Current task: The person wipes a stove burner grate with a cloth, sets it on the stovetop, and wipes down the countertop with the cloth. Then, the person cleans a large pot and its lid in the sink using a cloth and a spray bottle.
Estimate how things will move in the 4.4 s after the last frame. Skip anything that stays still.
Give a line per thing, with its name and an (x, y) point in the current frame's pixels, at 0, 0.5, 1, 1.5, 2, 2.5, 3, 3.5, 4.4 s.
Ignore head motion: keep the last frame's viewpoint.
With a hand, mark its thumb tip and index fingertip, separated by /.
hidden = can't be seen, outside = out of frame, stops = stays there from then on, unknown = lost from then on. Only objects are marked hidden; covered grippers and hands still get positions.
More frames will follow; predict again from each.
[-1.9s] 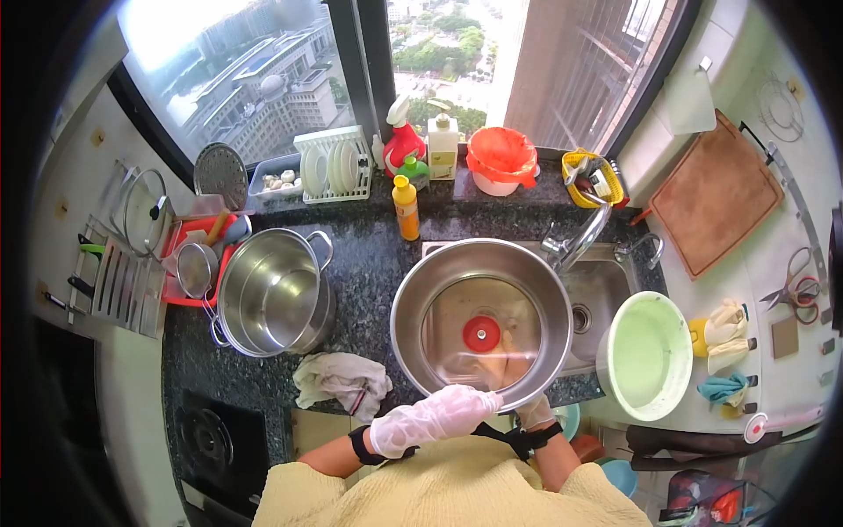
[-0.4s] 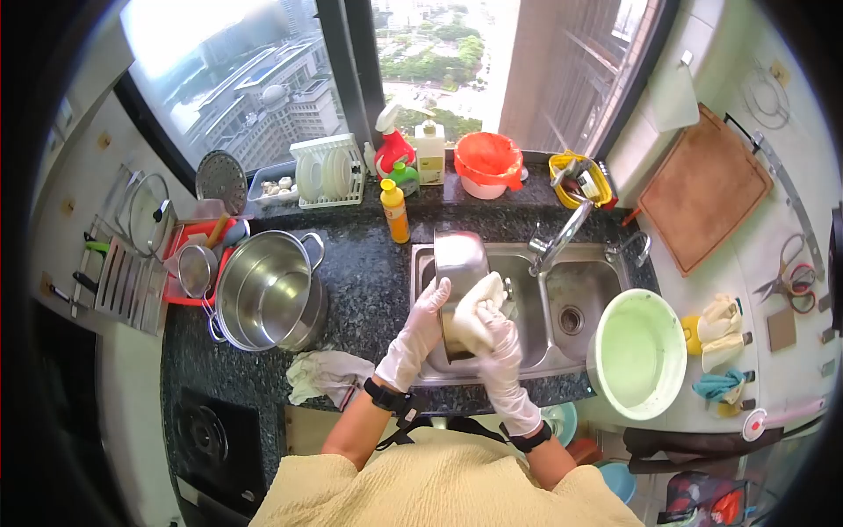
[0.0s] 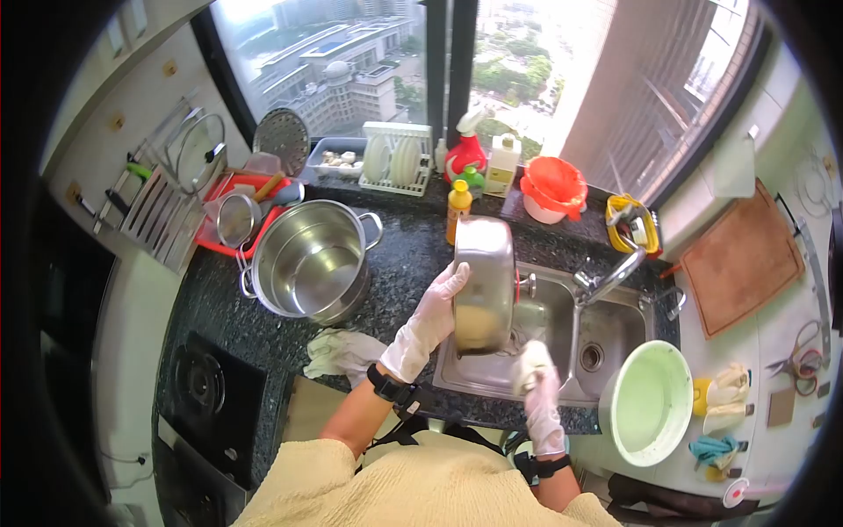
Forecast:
steel pot lid with glass top and knob: (485, 285) (440, 261) (426, 313) (423, 331) (453, 348) (396, 392) (311, 436) (417, 360) (499, 334)
small white cloth: (531, 365) (407, 329) (415, 324) stops
white spray bottle with red nozzle: hidden outside outside outside outside outside outside hidden (407, 416)
left hand: (462, 265)/(481, 259) (414, 251)/(434, 233) (402, 291)/(421, 270) (392, 312)/(410, 307) (419, 348)/(428, 322) (183, 523)/(182, 520) outside unknown
right hand: (537, 361)/(533, 350) (441, 360)/(434, 352) (428, 426)/(421, 413) (501, 322)/(508, 288) (505, 338)/(511, 328) (366, 391)/(371, 386) (301, 441)/(306, 440) (453, 389)/(456, 394) (528, 355)/(532, 354)

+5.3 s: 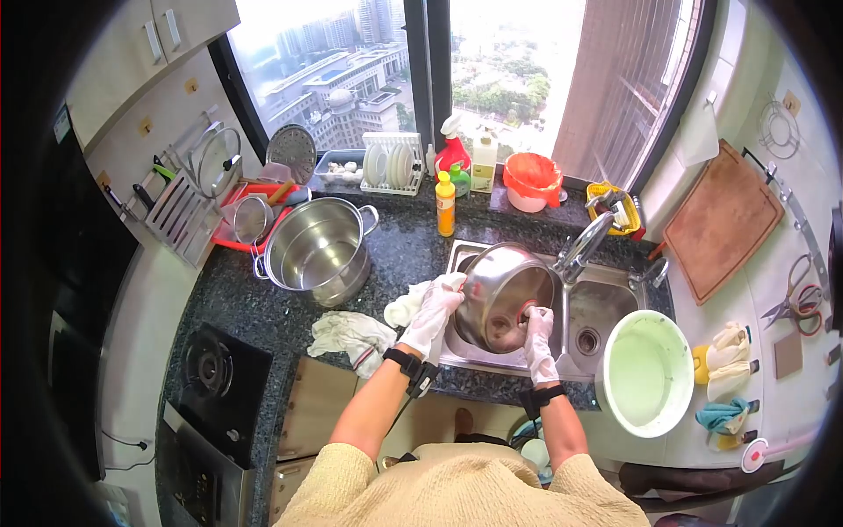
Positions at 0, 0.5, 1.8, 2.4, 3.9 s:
steel pot lid with glass top and knob: (506, 298) (507, 301) (493, 292) (484, 297) (472, 274)
white spray bottle with red nozzle: (441, 323) (403, 304) (393, 238) (388, 232) (388, 232)
left hand: (463, 298)/(466, 282) (417, 259)/(410, 242) (404, 224)/(381, 206) (457, 326)/(458, 312) (443, 256)/(456, 254)
right hand: (531, 308)/(536, 308) (532, 312)/(538, 310) (529, 289)/(530, 298) (521, 294)/(525, 300) (409, 327)/(414, 323)

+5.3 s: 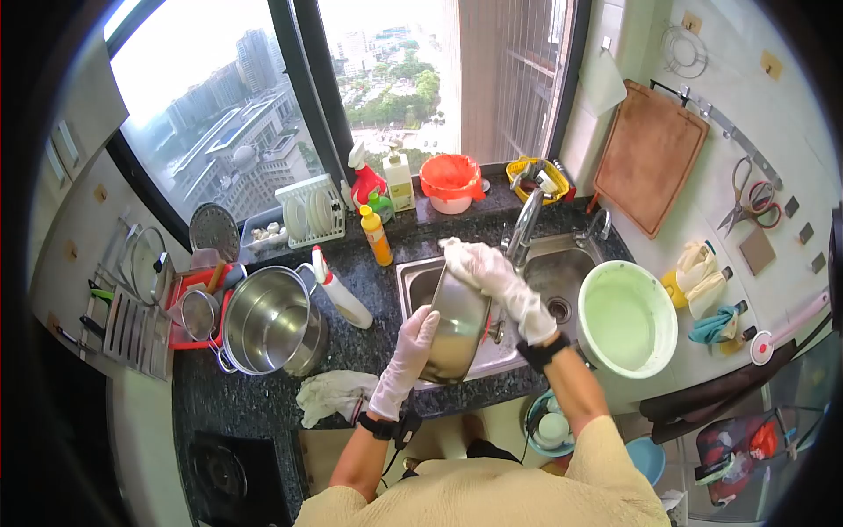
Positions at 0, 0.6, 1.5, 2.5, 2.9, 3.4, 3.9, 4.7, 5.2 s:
steel pot lid with glass top and knob: (458, 323) (445, 326) (424, 303) (447, 274) (438, 276) (418, 281) (420, 275) (404, 272) (405, 293)
small white cloth: (461, 260) (486, 270) (494, 261) (452, 332) (458, 359) (505, 318) (454, 369) (499, 340) (487, 354)
left hand: (438, 315)/(444, 316) (399, 322)/(411, 320) (353, 274)/(376, 269) (404, 276)/(432, 275) (382, 273)/(392, 265) (340, 275)/(337, 256) (339, 277)/(341, 259) (355, 316)/(360, 305) (374, 338)/(379, 330)
right hand: (457, 264)/(453, 254) (485, 259)/(465, 254) (481, 265)/(470, 249) (441, 335)/(443, 323) (445, 367)/(457, 343) (499, 307)/(493, 313) (446, 364)/(448, 345) (480, 325)/(484, 312) (452, 341)/(485, 310)

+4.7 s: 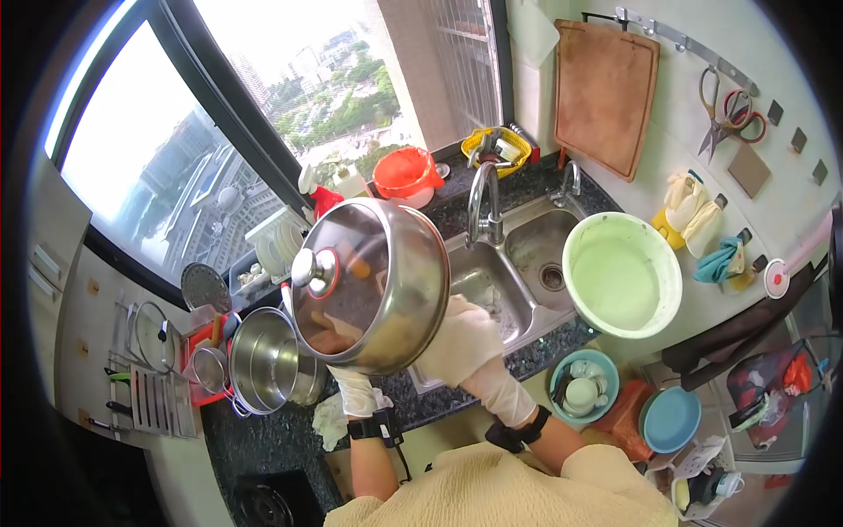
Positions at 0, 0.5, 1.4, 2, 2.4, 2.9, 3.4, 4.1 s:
steel pot lid with glass top and knob: (370, 286) (379, 304) (390, 355) (286, 411) (283, 432) (309, 392) (377, 339) (399, 334)
small white cloth: (460, 343) (457, 356) (468, 315) (403, 413) stops
white spray bottle with red nozzle: (286, 294) (286, 294) (286, 294) (286, 294) (286, 294) (298, 334) (455, 323) (467, 348)
left hand: (333, 341)/(337, 328) (359, 356)/(364, 347) (310, 363)/(326, 357) (231, 434)/(241, 426) (239, 459)/(248, 452) (278, 403)/(289, 402) (345, 329)/(355, 336) (368, 321)/(377, 328)
right hand: (433, 332)/(434, 317) (417, 350)/(443, 311) (443, 315)/(440, 320) (403, 393)/(399, 379) (343, 336)/(345, 307) (337, 289)/(324, 273) (455, 288)/(449, 265) (459, 310)/(452, 293)

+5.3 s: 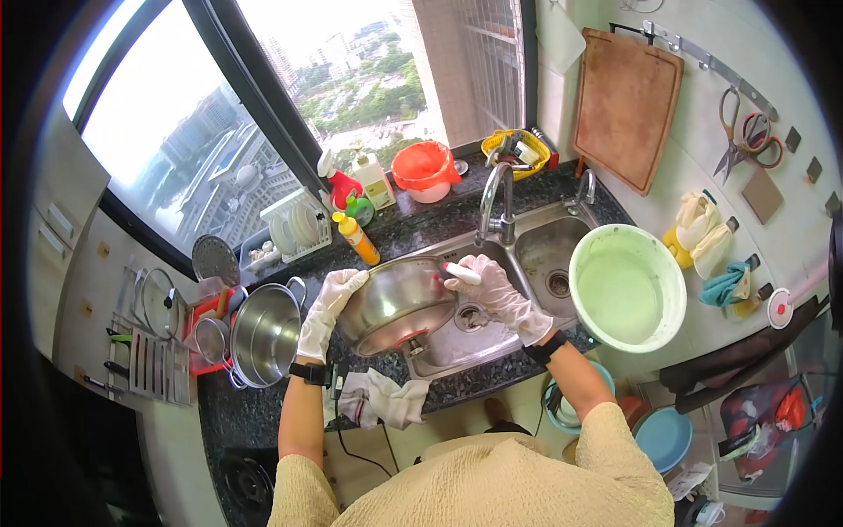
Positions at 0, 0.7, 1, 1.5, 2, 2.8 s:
steel pot lid with glass top and knob: (396, 306) (376, 308) (330, 311) (299, 349) (299, 362) (320, 356)
white spray bottle with red nozzle: (466, 281) (475, 293) (453, 293) (350, 276) (340, 280) (367, 273)
left hand: (364, 275)/(364, 288) (310, 295)/(314, 295) (259, 319)/(274, 313) (233, 373)/(245, 359) (231, 381)/(248, 371) (247, 370)/(266, 366)
right hand: (448, 286)/(460, 269) (457, 295)/(455, 284) (436, 280)/(437, 264) (332, 259)/(332, 244) (326, 270)/(321, 260) (351, 268)/(346, 254)

